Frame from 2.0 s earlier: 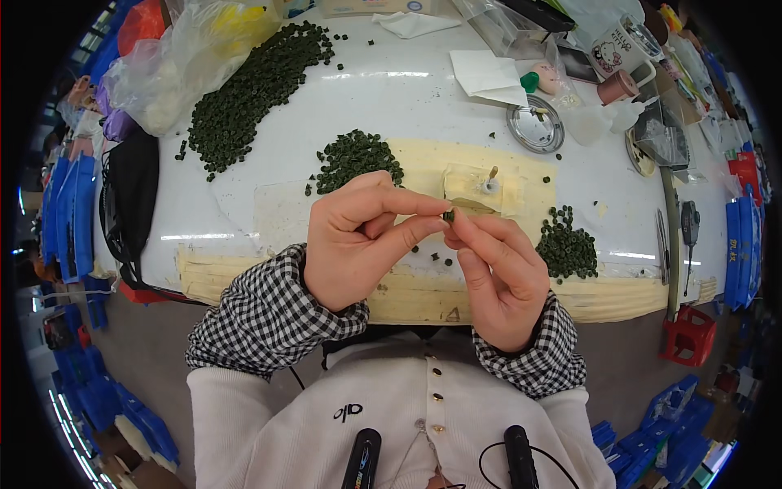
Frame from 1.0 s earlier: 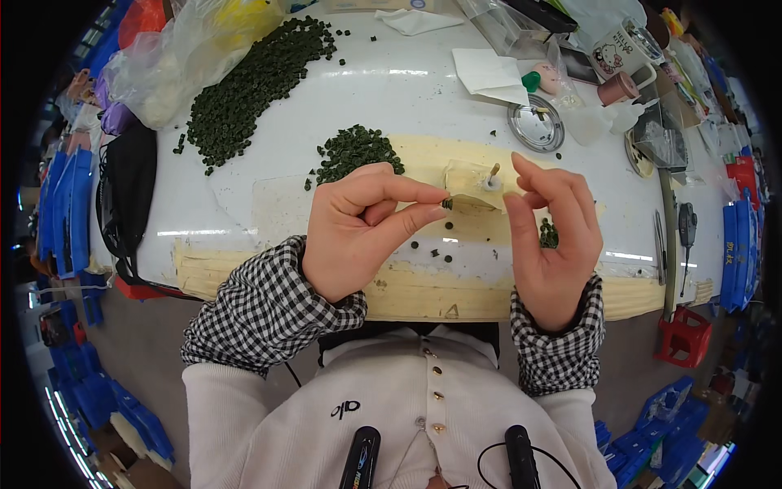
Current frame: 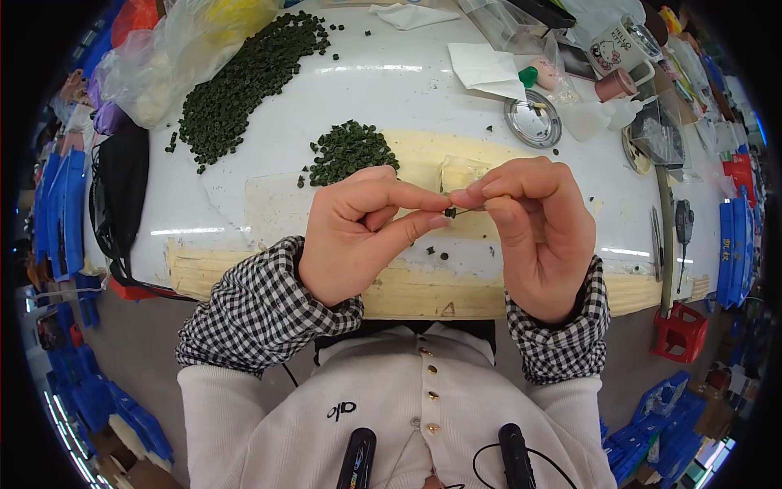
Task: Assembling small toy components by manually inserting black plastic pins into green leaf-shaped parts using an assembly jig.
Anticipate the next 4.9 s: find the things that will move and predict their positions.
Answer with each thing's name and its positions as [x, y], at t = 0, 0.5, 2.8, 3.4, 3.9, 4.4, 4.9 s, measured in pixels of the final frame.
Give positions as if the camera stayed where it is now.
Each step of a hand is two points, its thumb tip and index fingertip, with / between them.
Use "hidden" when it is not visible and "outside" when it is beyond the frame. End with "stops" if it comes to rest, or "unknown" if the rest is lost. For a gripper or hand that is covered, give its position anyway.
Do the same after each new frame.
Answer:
needle applicator with tan handle: [480, 207] [511, 171] [495, 169] stops
small dark green plastic assembly: [450, 213] [449, 213] [456, 215] [451, 239] [440, 244] stops
left hand: [430, 229]/[438, 206] [428, 228]/[436, 206] [439, 227]/[446, 207] [439, 248]/[446, 231] [431, 250]/[433, 235] [431, 254]/[428, 242] [433, 218]/[456, 219]
right hand: [483, 199]/[488, 188] [521, 162]/[532, 162] unknown

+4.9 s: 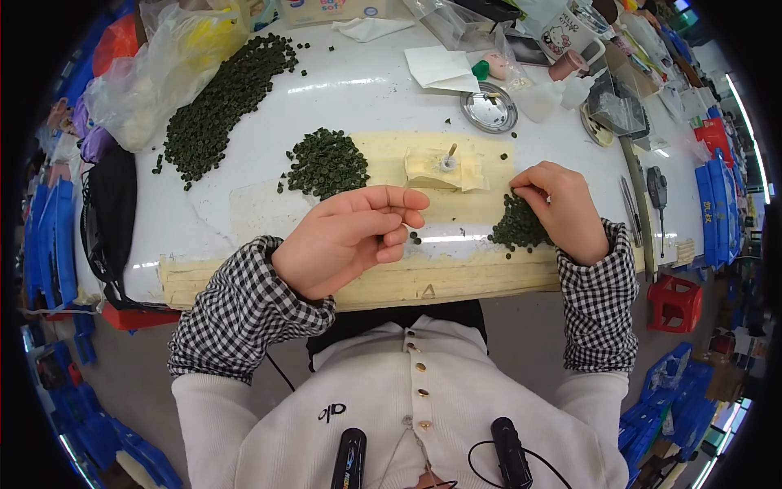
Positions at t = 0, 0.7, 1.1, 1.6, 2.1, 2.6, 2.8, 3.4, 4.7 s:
small dark green plastic part: hidden hidden hidden [434, 216] [422, 194] [420, 191] [422, 192] [422, 197] [417, 188]
tiny dark green plastic insert: hidden hidden hidden hidden [453, 190] [448, 188] [448, 188] [440, 191] [421, 187]
left hand: [400, 204]/[423, 204] [432, 218]/[451, 245] [432, 232]/[454, 230] [418, 215]/[437, 204] [403, 197]/[419, 185] [399, 199]/[416, 184] [407, 196]/[420, 181] [412, 209]/[415, 191] [411, 200]/[412, 180]
right hand: [522, 191]/[523, 185] [527, 186]/[531, 180] [527, 194]/[527, 183] [496, 211]/[501, 200] [456, 204]/[447, 180] [453, 199]/[442, 182] [454, 196]/[448, 182] [448, 202]/[437, 183] [439, 211]/[424, 184]

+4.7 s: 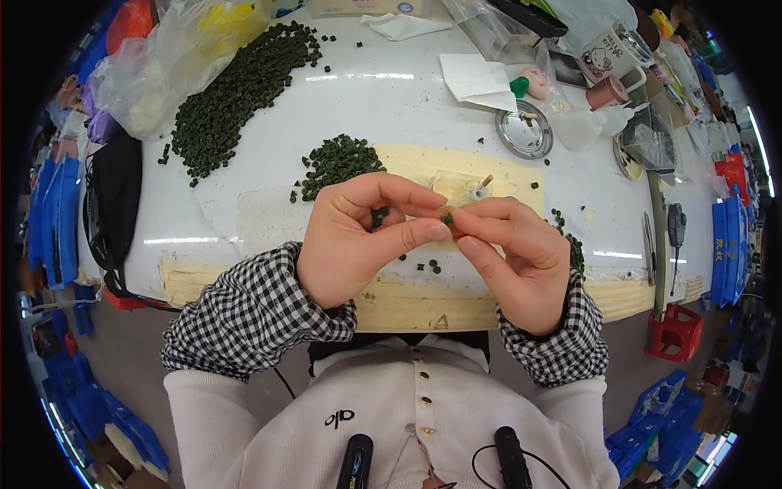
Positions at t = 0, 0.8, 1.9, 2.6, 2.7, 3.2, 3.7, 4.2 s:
needle applicator with tan handle: [485, 182] [485, 182] [485, 182] [485, 182] [485, 182] [485, 182] [492, 185] [486, 217]
left hand: [437, 232]/[440, 210] [420, 227]/[430, 207] [421, 230]/[429, 208] [425, 226]/[435, 207] [423, 226]/[433, 207] [422, 224]/[426, 202] [424, 228]/[431, 207] [426, 238]/[433, 217]
right hand: [465, 246]/[454, 217] [464, 245]/[452, 211] [466, 244]/[451, 213] [466, 244]/[453, 211] [468, 243]/[455, 210] [535, 175]/[534, 159] [513, 179]/[519, 171] [509, 197]/[500, 188]

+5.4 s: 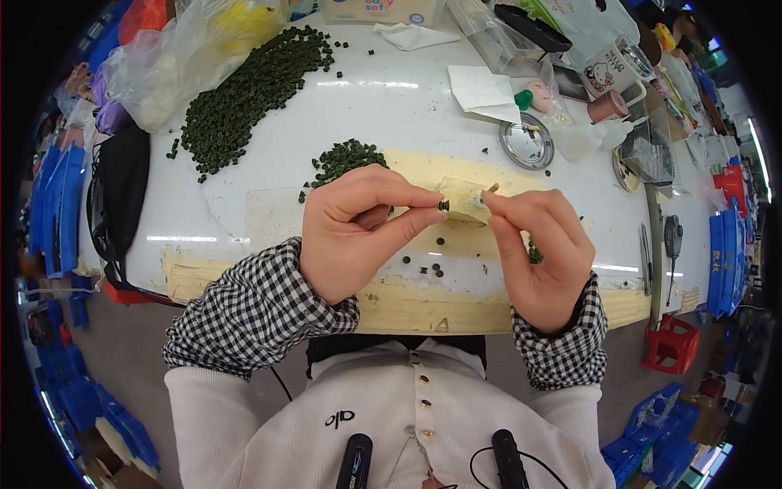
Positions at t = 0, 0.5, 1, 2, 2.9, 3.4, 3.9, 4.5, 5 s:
small dark green plastic part: [442, 205] [444, 213] [443, 214] [450, 225] [436, 265] stops
tiny dark green plastic insert: [447, 205] [449, 213] [447, 214] [454, 227] hidden hidden hidden hidden hidden
small dark green plastic part: hidden hidden hidden hidden hidden [426, 202] [442, 220] stops
left hand: [426, 226]/[432, 202] [419, 227]/[432, 209] [422, 226]/[437, 210] [429, 242]/[440, 222] [417, 200]/[438, 208] [419, 196]/[452, 197] [430, 226]/[443, 207] [425, 213]/[441, 202] [431, 226]/[437, 213]
right hand: [498, 222]/[495, 197] [469, 246]/[454, 210] [467, 246]/[452, 211] [510, 222]/[508, 195] [557, 204]/[564, 200] [495, 231]/[491, 209] [481, 241]/[473, 221] stops

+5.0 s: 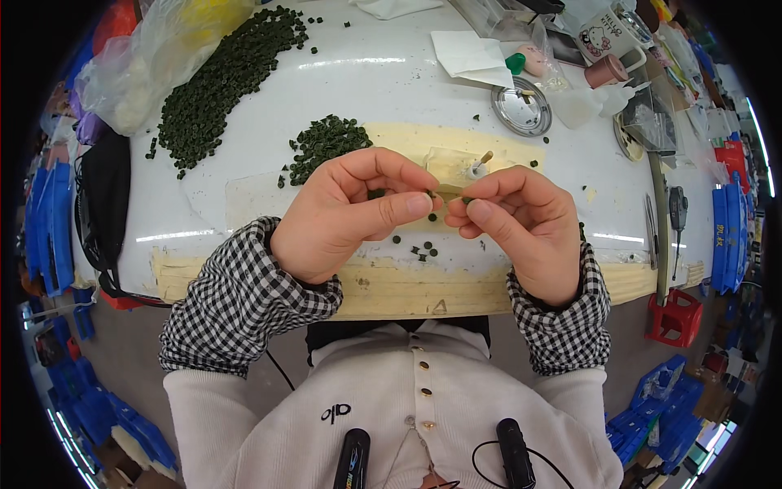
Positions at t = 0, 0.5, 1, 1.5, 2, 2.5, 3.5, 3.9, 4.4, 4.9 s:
small dark green plastic part: [431, 194] [435, 203] [435, 206] [436, 208] [440, 212] [436, 198] [438, 212] [439, 214] [442, 217] [435, 200]
tiny dark green plastic insert: [467, 200] [464, 202] [455, 206] [462, 200] [450, 211] [441, 198] [443, 210] [445, 213] [447, 217] [439, 200]
left hand: [419, 202]/[425, 188] [420, 215]/[422, 195] [426, 220]/[427, 202] [428, 223]/[426, 200] [434, 225]/[429, 205] [417, 198]/[424, 197] [416, 230]/[419, 207] [415, 232]/[422, 209] [416, 233]/[422, 214] [407, 217]/[419, 199]
right hand: [476, 212]/[463, 192] [470, 216]/[462, 191] [462, 218]/[456, 193] [466, 218]/[459, 195] [458, 226]/[455, 209] [452, 231]/[446, 197] [454, 229]/[448, 209] [454, 229]/[450, 210] [458, 225]/[454, 210] [455, 229]/[443, 201]

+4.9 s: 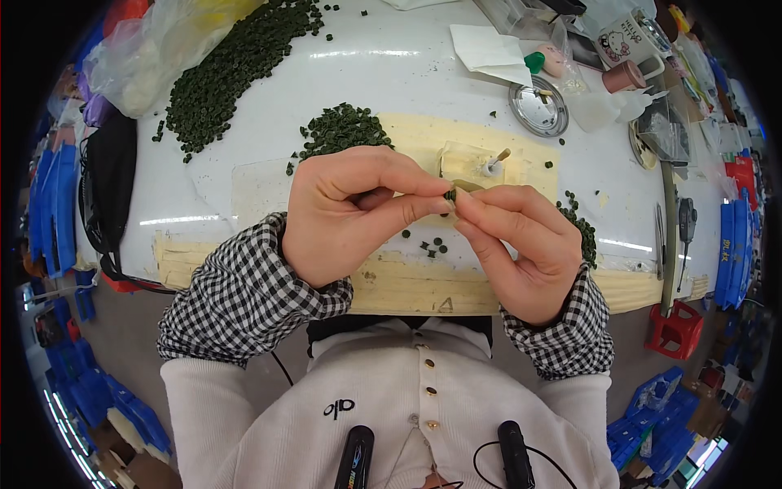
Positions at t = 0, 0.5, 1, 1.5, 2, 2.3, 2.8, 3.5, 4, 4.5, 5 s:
needle applicator with tan handle: [502, 156] [502, 156] [502, 156] [502, 156] [491, 187] [491, 194] [488, 194] [498, 157] stops
small dark green plastic part: [448, 196] [448, 198] [447, 198] [445, 191] [448, 200] [450, 202] [449, 201] [443, 185] stops
tiny dark green plastic insert: [453, 196] [453, 198] [452, 198] [450, 191] [453, 202] [455, 203] [454, 203] [449, 185] stops
left hand: [419, 211]/[432, 193] [422, 213]/[436, 192] [425, 213]/[435, 194] [423, 207]/[432, 191] [428, 217]/[435, 197] [428, 217]/[434, 200] [429, 217]/[433, 200] [420, 204]/[427, 184] [418, 198]/[425, 177] stops
right hand: [467, 226]/[458, 197] [468, 230]/[459, 198] [472, 229]/[458, 198] [516, 161]/[525, 138] [513, 178]/[511, 163] [504, 186]/[496, 175] [496, 189]/[490, 177] [513, 165]/[519, 148] [468, 221]/[451, 172] stops

